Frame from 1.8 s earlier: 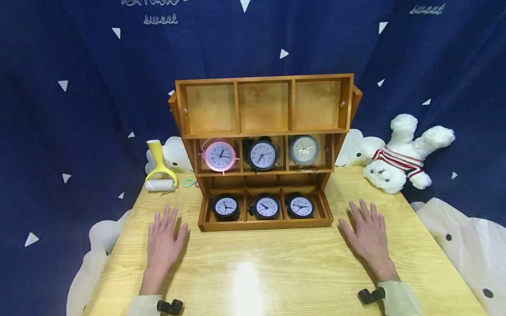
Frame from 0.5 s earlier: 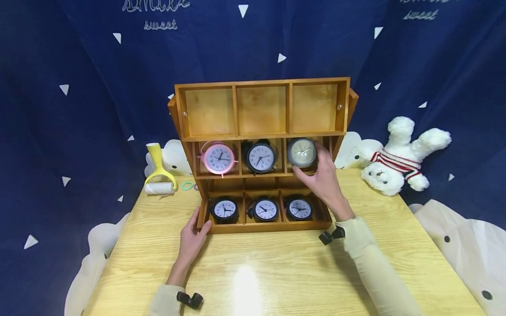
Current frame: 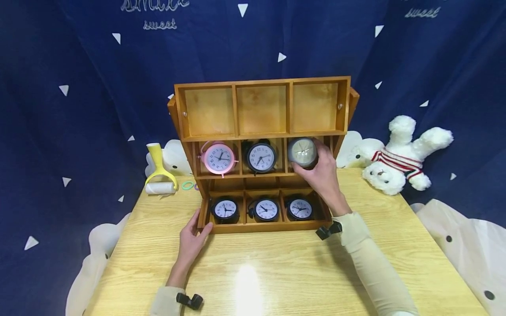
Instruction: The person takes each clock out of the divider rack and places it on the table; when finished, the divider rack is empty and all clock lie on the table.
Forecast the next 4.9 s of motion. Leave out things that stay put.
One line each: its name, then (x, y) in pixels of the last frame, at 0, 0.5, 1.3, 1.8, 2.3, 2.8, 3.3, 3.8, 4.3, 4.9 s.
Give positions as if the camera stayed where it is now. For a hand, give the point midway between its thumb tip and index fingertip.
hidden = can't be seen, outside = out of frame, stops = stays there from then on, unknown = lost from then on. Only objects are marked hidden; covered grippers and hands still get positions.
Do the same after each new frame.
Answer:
gray-blue alarm clock: (303, 153) (303, 152) (307, 152) (314, 156) (324, 158) (342, 163) (359, 165) (360, 166) (350, 170) (341, 174)
right hand: (305, 152) (303, 152) (309, 152) (315, 155) (327, 157) (345, 162) (362, 164) (362, 166) (351, 170) (343, 173)

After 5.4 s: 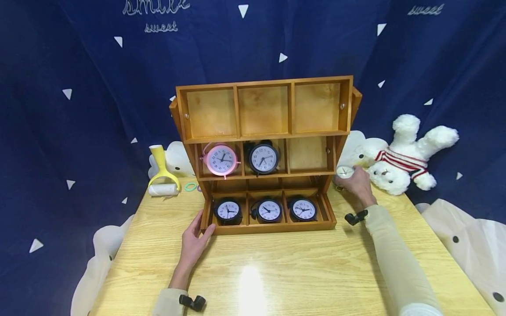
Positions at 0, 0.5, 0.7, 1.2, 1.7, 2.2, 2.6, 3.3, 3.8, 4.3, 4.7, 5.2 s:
right hand: (346, 174) (345, 175) (345, 175) (358, 165) (364, 158) (360, 159) (348, 163) (305, 166) (282, 164) (273, 160) (267, 159) (265, 161)

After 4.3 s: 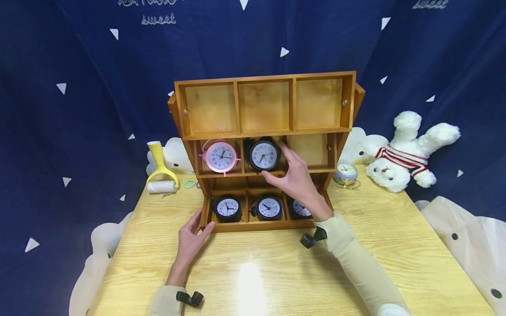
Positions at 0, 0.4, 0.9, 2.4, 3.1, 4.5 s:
black alarm clock: (263, 154) (263, 155) (264, 155) (282, 165) (311, 185) (379, 199)
right hand: (273, 157) (267, 156) (266, 158) (286, 167) (315, 187) (382, 201)

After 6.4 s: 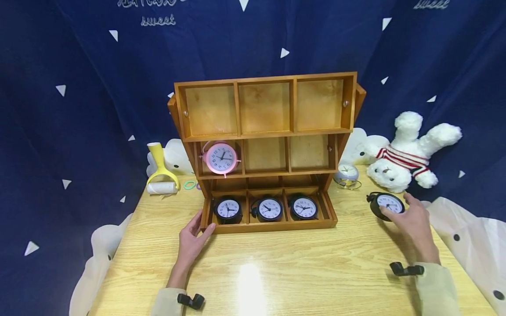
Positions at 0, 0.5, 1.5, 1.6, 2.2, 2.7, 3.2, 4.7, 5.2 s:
pink alarm clock: (221, 158) (221, 158) (221, 158) (221, 158) (221, 158) (221, 158) (221, 159) (231, 166) (249, 172)
right hand: (395, 200) (378, 189) (289, 178) (280, 177) (253, 169) (232, 163) (223, 159) (231, 168) (251, 174)

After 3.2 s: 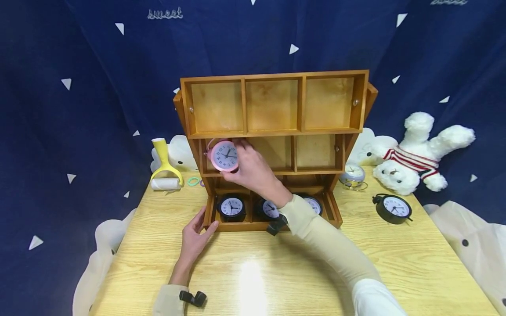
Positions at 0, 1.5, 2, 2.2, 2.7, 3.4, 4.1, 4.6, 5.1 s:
pink alarm clock: (225, 156) (236, 164) (255, 171) (267, 173) (307, 183) (369, 192) (370, 204) (370, 208) (371, 209)
right hand: (228, 157) (237, 166) (256, 173) (269, 174) (309, 183) (373, 194) (373, 206) stops

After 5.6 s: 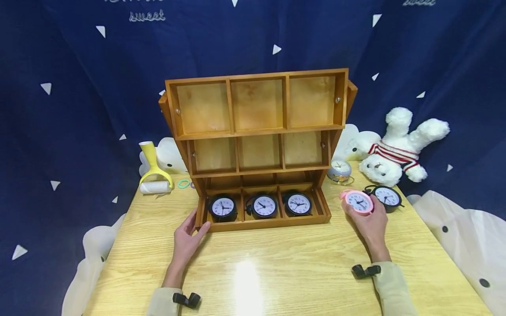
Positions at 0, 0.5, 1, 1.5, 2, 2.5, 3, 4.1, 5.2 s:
left hand: (205, 215) (206, 215) (205, 215) (205, 215) (213, 205) (256, 201) (285, 203) (304, 202) (303, 203)
right hand: (362, 201) (352, 199) (326, 208) stops

